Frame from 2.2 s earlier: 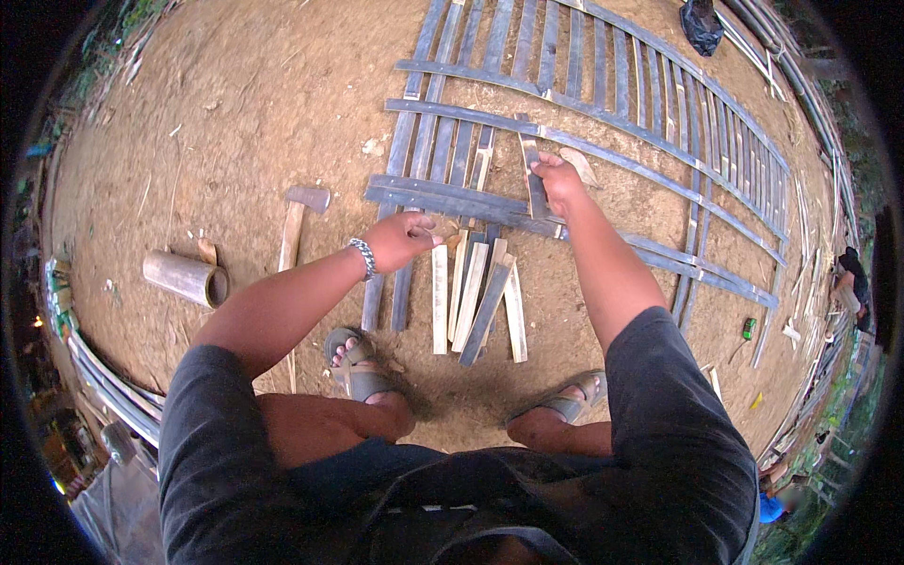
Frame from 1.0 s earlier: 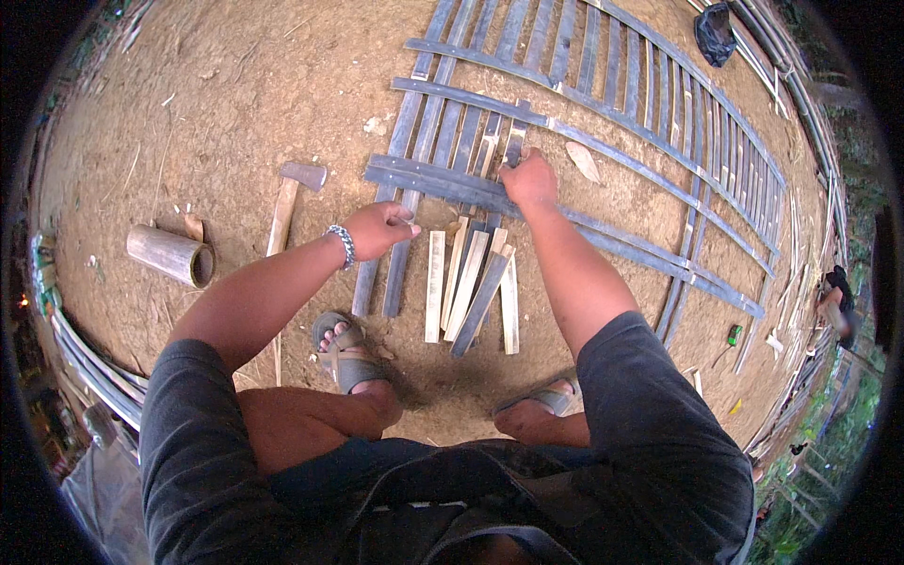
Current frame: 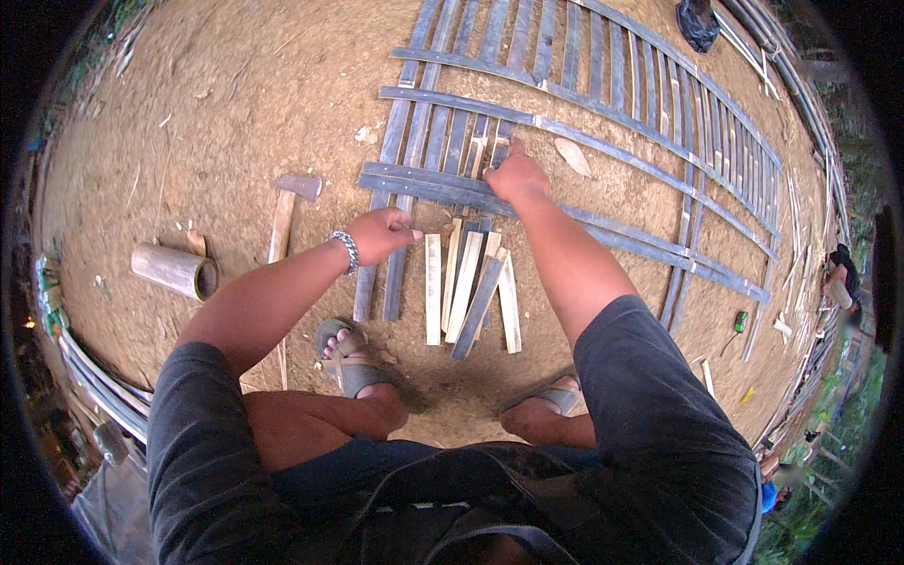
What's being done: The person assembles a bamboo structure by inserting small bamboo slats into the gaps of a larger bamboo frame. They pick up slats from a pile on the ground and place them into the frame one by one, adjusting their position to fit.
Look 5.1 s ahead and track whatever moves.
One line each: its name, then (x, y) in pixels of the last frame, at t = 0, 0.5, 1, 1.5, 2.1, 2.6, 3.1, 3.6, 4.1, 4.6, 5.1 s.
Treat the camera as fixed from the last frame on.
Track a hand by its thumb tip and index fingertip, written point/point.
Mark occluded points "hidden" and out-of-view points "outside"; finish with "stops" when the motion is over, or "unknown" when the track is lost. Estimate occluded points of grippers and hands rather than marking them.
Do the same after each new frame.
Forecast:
dark gray bamboo slat: (477, 307) (477, 307) (488, 321) (485, 292) (464, 265) (435, 257) (412, 266) (413, 264) (407, 266) (406, 262) (430, 252)
bamboo slat, dark with pale underside: (490, 250) (490, 250) (503, 300) (493, 280) (493, 255) (542, 180) (527, 145) (526, 156) (518, 160) stops
left hand: (418, 237)/(405, 224) (421, 236)/(410, 225) (444, 233)/(432, 221) (484, 267)/(474, 263) (471, 239)/(467, 243) (442, 238)/(435, 240) (419, 248)/(412, 251) (419, 246)/(412, 247) (416, 245)/(407, 249) (417, 244)/(405, 249) (431, 235)/(432, 235)
right hand: (493, 176)/(523, 143) (499, 210)/(520, 185) (484, 318)/(508, 293) (485, 290)/(488, 277) (489, 257)/(496, 243) (539, 177)/(544, 168) (527, 144)/(533, 140) (526, 167)/(536, 151) (516, 177)/(535, 154) (516, 181)/(536, 146) (498, 188)/(520, 159)

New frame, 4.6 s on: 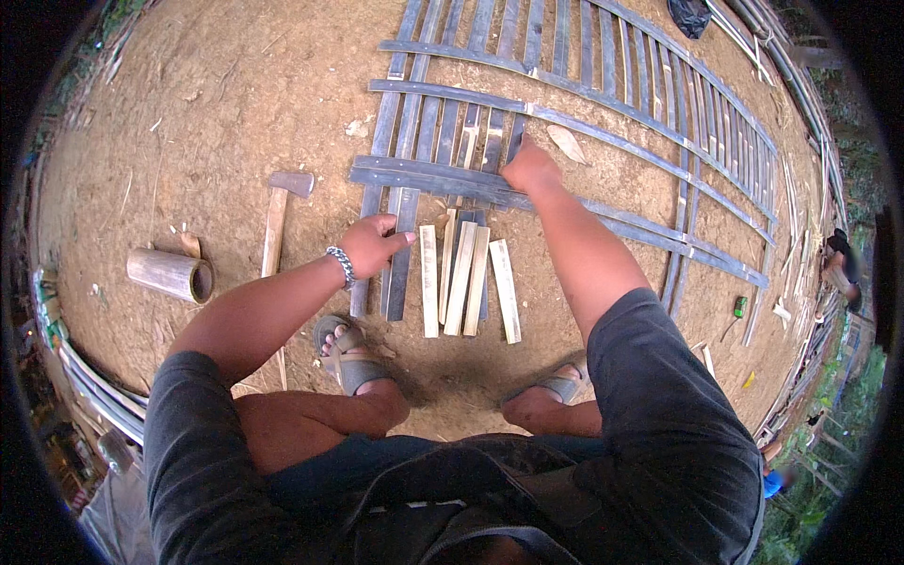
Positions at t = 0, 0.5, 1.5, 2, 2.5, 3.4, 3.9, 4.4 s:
dark gray bamboo slat: (401, 254) (425, 243) (548, 145) (540, 139) (536, 159) stops
bamboo slat, dark with pale underside: (506, 291) (506, 291) (506, 291) (506, 291) (506, 291) (504, 288) (571, 212) (568, 147)
left hand: (412, 236)/(401, 241) (426, 226)/(427, 227) (455, 238)/(448, 233) (439, 243)/(433, 238) (431, 242)/(424, 236) (429, 237)/(422, 231) (435, 234)/(426, 227) (477, 491)/(468, 388)
right hand: (511, 169)/(530, 134) (492, 177)/(513, 148) (540, 166)/(554, 151) (528, 157)/(552, 151) (529, 165)/(556, 152) (501, 319)/(510, 281) (575, 232)/(570, 213) (558, 156)/(578, 154)

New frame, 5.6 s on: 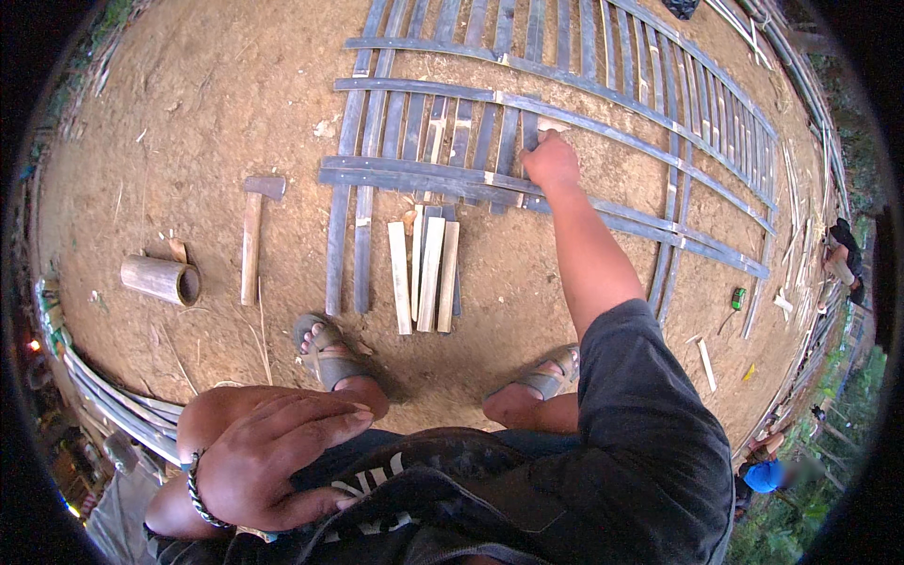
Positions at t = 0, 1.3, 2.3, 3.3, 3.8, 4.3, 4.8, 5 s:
bamboo slat, dark with pale underside: (431, 274) (431, 274) (431, 274) (556, 162) (551, 138) (549, 162) stops
left hand: (348, 501)/(360, 418) (343, 507)/(362, 432) (350, 508)/(371, 429) (364, 498)/(384, 413) (357, 500)/(377, 412) (350, 500)/(371, 416) (347, 503)/(363, 422) (346, 504)/(361, 423)
right hand: (526, 154)/(549, 144) (518, 166)/(543, 154) (432, 273)/(450, 246) (557, 147)/(561, 133) (551, 143)/(568, 134) (546, 166)/(571, 152) (547, 164)/(569, 149) (545, 159)/(567, 145)

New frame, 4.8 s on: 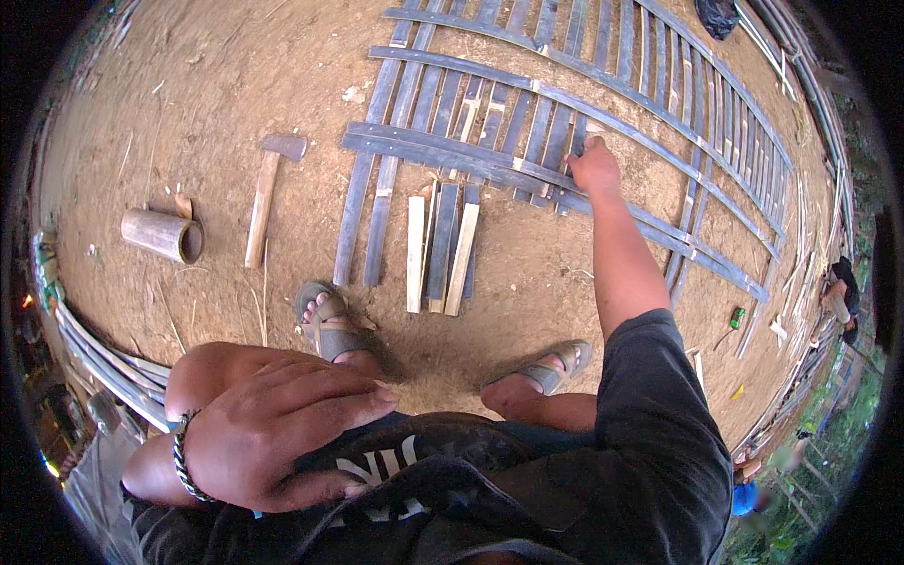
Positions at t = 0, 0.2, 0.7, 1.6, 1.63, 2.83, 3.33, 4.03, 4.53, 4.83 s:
dark gray bamboo slat: (442, 242) (442, 242) (439, 242) (450, 234) (449, 232) (456, 264) (599, 198) (600, 145) (591, 164) (591, 165)
bamboo slat, dark with pale underside: (428, 240) (428, 240) (428, 240) hidden hidden (450, 266) (456, 275) stops
tan bamboo slat: (462, 260) (462, 260) (462, 260) (467, 266) (466, 265) (480, 278) stops
left hand: (355, 487)/(381, 400) (354, 489)/(379, 400) (360, 488)/(395, 400) (363, 484)/(403, 396) (364, 484)/(404, 396) (378, 453)/(425, 366) (378, 454)/(409, 361) (382, 465)/(414, 370) (386, 473)/(410, 373) (370, 473)/(404, 377)
right hand: (569, 158)/(592, 146) (568, 152)/(590, 142) (443, 254)/(444, 233) (436, 259)/(447, 229) (435, 259)/(446, 229) (452, 280)/(452, 262) (592, 191)/(593, 178) (594, 145)/(610, 140) (591, 163)/(608, 155) (591, 168)/(608, 157)

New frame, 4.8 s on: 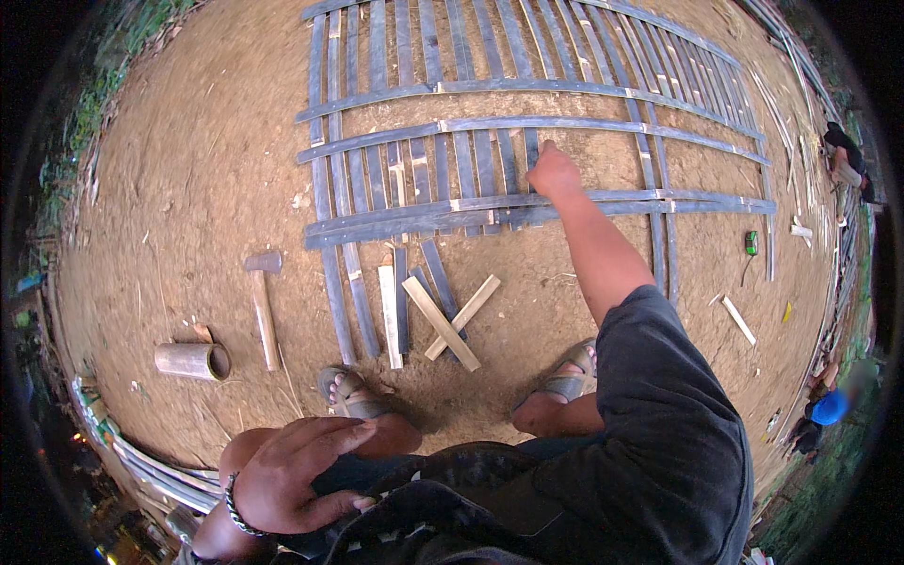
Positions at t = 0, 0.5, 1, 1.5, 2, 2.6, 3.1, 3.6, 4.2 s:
bamboo slat, dark with pale underside: (441, 323) (441, 323) (441, 323) (441, 323) (452, 324) (577, 175) (561, 149) (556, 152) (555, 166)
left hand: (367, 508)/(368, 429) (364, 513)/(362, 436) (363, 508)/(362, 431) (360, 514)/(364, 439) (365, 513)/(367, 437) (384, 500)/(383, 416) (385, 499)/(384, 416) (381, 498)/(379, 417) (370, 504)/(369, 428)
right hand: (535, 173)/(548, 154) (534, 176)/(548, 158) (531, 174)/(545, 158) (474, 258)/(475, 235) (457, 327)/(448, 300) (569, 172)/(583, 157) (555, 151)/(573, 142) (553, 163)/(570, 152) (555, 171)/(573, 154)

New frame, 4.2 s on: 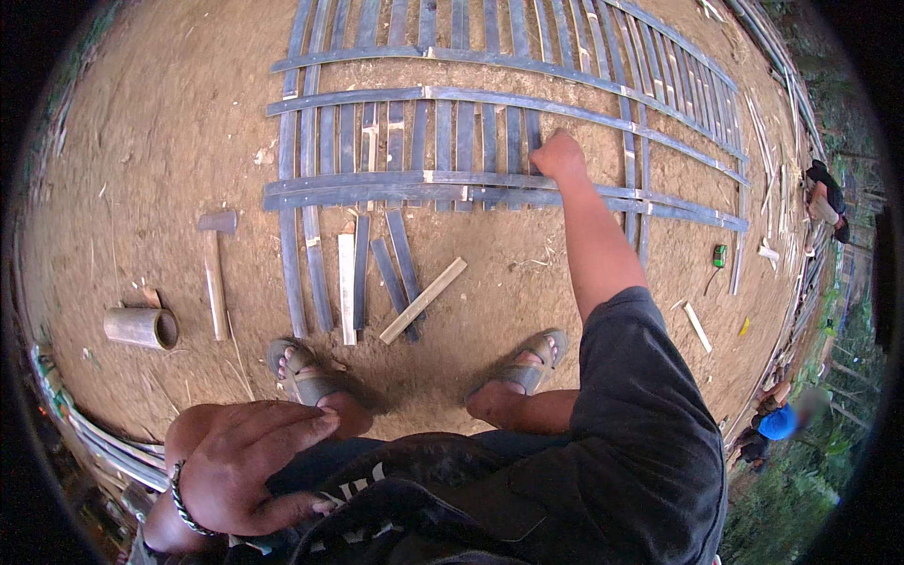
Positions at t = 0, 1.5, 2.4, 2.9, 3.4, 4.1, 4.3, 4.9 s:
bamboo slat, dark with cream underside: (347, 290) (349, 279) (362, 298) (408, 262) (573, 159) (553, 133) (553, 155) (554, 155)
left hand: (331, 507)/(328, 423) (327, 519)/(322, 431) (338, 511)/(338, 428) (336, 505)/(340, 418) (355, 495)/(354, 407) (365, 486)/(363, 394) (364, 488)/(357, 398) (352, 498)/(348, 407)
right hand: (534, 156)/(555, 142) (331, 290)/(339, 289) (356, 306)/(353, 296) (407, 256)/(406, 230) (562, 157)/(570, 140) (545, 136)/(563, 133) (545, 155)/(563, 152) (551, 159)/(564, 150)

